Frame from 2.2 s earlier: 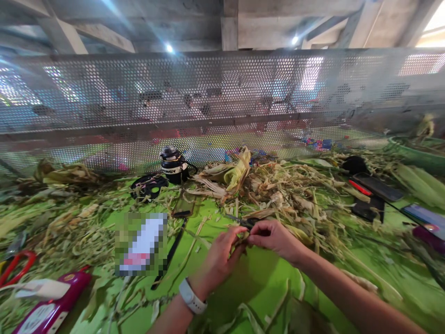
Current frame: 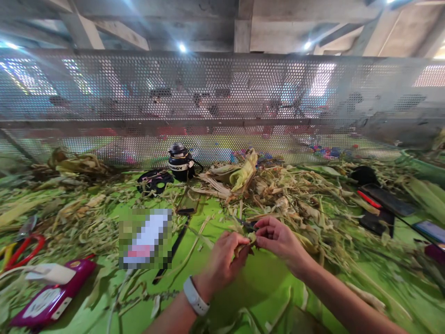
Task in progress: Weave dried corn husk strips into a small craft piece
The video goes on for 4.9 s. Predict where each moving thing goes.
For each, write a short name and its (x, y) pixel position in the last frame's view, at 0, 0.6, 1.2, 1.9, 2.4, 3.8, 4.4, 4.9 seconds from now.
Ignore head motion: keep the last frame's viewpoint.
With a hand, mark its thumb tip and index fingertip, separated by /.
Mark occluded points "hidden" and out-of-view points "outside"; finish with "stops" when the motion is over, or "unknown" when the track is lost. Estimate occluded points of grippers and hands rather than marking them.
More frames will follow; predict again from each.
small woven corn husk piece: (251, 238) (252, 250) (254, 249) (253, 249) (247, 238) (240, 257) (242, 262) (245, 263)
left hand: (247, 248)/(249, 246) (249, 257)/(254, 257) (253, 266)/(256, 267) (255, 253)/(257, 255) (251, 241)/(249, 252) (262, 265)/(255, 272) (266, 278)/(252, 283) (266, 279)/(262, 282)
right hand: (253, 240)/(256, 228) (256, 245)/(256, 243) (254, 237)/(257, 241) (250, 237)/(253, 243) (257, 227)/(260, 246) (247, 250)/(240, 241) (245, 259)/(245, 257) (244, 258)/(249, 262)

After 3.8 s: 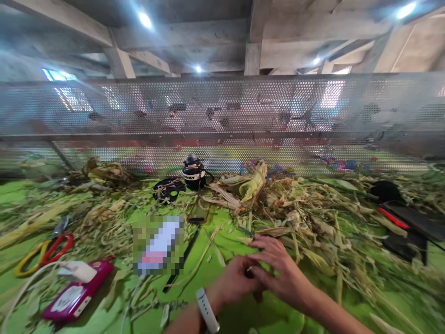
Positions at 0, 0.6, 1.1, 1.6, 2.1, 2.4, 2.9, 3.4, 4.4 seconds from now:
small woven corn husk piece: (250, 272) (251, 278) (254, 278) (268, 291) (260, 266) (260, 274) (254, 248) (254, 247) (250, 243)
left hand: (273, 282)/(265, 290) (277, 298)/(261, 303) (277, 299)/(272, 302) (286, 306)/(285, 316) (260, 256)/(266, 280) (268, 262)/(263, 285) (254, 246)/(254, 257) (258, 249)/(255, 251) (251, 241)/(249, 239)
right hand: (257, 265)/(250, 254) (254, 274)/(255, 272) (253, 273)/(259, 279) (263, 247)/(258, 257) (261, 254)/(269, 275) (265, 243)/(274, 259) (260, 250)/(269, 268) (262, 249)/(272, 266) (255, 260)/(258, 276)

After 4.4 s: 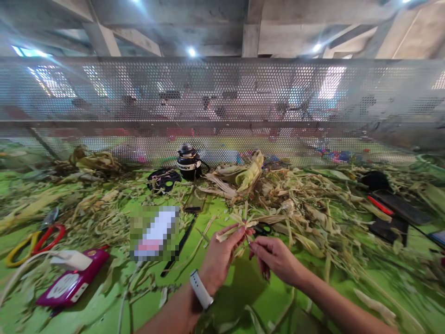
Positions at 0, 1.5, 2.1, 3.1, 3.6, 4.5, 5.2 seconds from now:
small woven corn husk piece: (245, 229) (254, 236) (253, 248) (257, 258) (249, 233) (250, 235) (252, 240)
left hand: (247, 228)/(245, 226) (261, 245)/(256, 244) (265, 262)/(260, 257) (268, 265)/(261, 275) (251, 236)/(247, 233) (251, 234)/(252, 233) (254, 238)/(258, 240)
right hand: (250, 245)/(253, 260) (263, 228)/(250, 229) (255, 247)/(250, 238) (257, 241)/(255, 240) (245, 252)/(248, 263) (265, 239)/(260, 233) (258, 232)/(263, 249)

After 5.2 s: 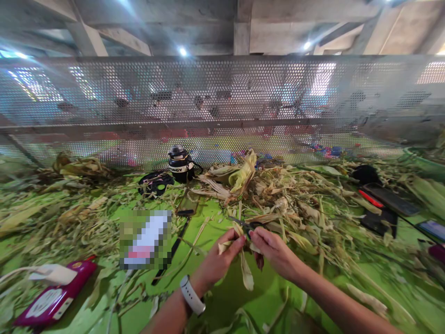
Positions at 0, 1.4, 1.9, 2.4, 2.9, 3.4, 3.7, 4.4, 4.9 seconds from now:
small woven corn husk piece: (245, 241) (241, 246) (244, 248) (247, 251) (247, 252) (242, 242) (243, 244) (241, 242) (241, 231)
left hand: (246, 239)/(251, 241) (246, 245)/(246, 254) (248, 257)/(254, 263) (249, 253)/(253, 259) (249, 254)/(252, 258) (244, 246)/(251, 244) (244, 244)/(250, 244) (246, 241)/(245, 252) (240, 233)/(242, 235)
right hand: (250, 233)/(256, 249) (251, 233)/(259, 249) (248, 242)/(240, 251) (250, 238)/(248, 251) (250, 234)/(251, 246) (247, 237)/(257, 253) (248, 234)/(259, 249) (249, 233)/(260, 247) (252, 229)/(260, 243)

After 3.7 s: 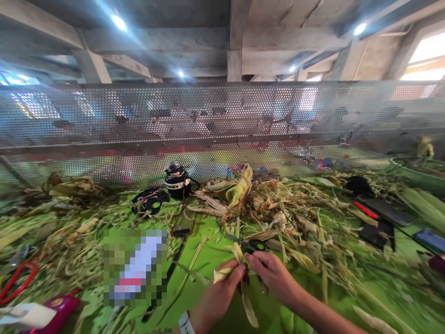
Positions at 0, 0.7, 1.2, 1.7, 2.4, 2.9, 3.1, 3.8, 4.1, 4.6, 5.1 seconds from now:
small woven corn husk piece: (243, 265) (240, 263) (239, 251) (238, 253) (242, 257) (246, 267) (245, 260) (245, 255) (242, 257) (247, 268) (244, 255)
left hand: (243, 265)/(250, 265) (245, 262)/(244, 275) (238, 254)/(241, 255) (240, 257)/(241, 263) (249, 266)/(246, 269) (253, 274)/(252, 280) (250, 268)/(252, 269) (242, 260)/(243, 254) (243, 260)/(243, 264) (248, 275)/(249, 271) (247, 267)/(253, 281)
right hand: (247, 255)/(259, 271) (248, 253)/(260, 268) (251, 248)/(260, 264) (249, 252)/(261, 268) (250, 254)/(255, 266) (251, 255)/(247, 263) (253, 248)/(250, 257) (259, 237)/(259, 244) (253, 244)/(255, 250) (250, 254)/(253, 264) (259, 244)/(260, 243)

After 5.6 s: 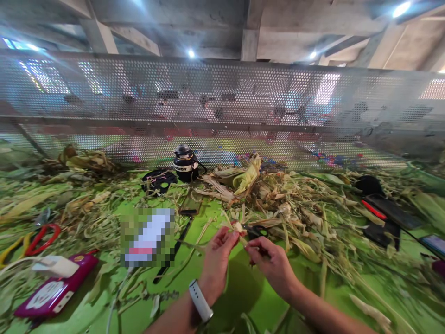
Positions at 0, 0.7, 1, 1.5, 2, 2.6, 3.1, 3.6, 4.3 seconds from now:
small woven corn husk piece: (238, 231) (242, 236) (237, 233) (248, 236) (246, 240) (242, 236) (241, 236) (248, 239) (251, 234)
left hand: (239, 232)/(234, 230) (241, 235)/(240, 230) (241, 233)/(236, 232) (249, 245)/(252, 234) (248, 247)/(254, 238) (247, 237)/(238, 232) (246, 242)/(244, 239) (246, 252)/(249, 237) (253, 244)/(249, 232)
right hand: (248, 248)/(247, 251) (252, 245)/(252, 251) (245, 262)/(242, 262) (257, 241)/(255, 245) (253, 244)/(252, 247) (250, 242)/(253, 232) (256, 250)/(245, 246) (251, 242)/(255, 252) (253, 238)/(254, 244)

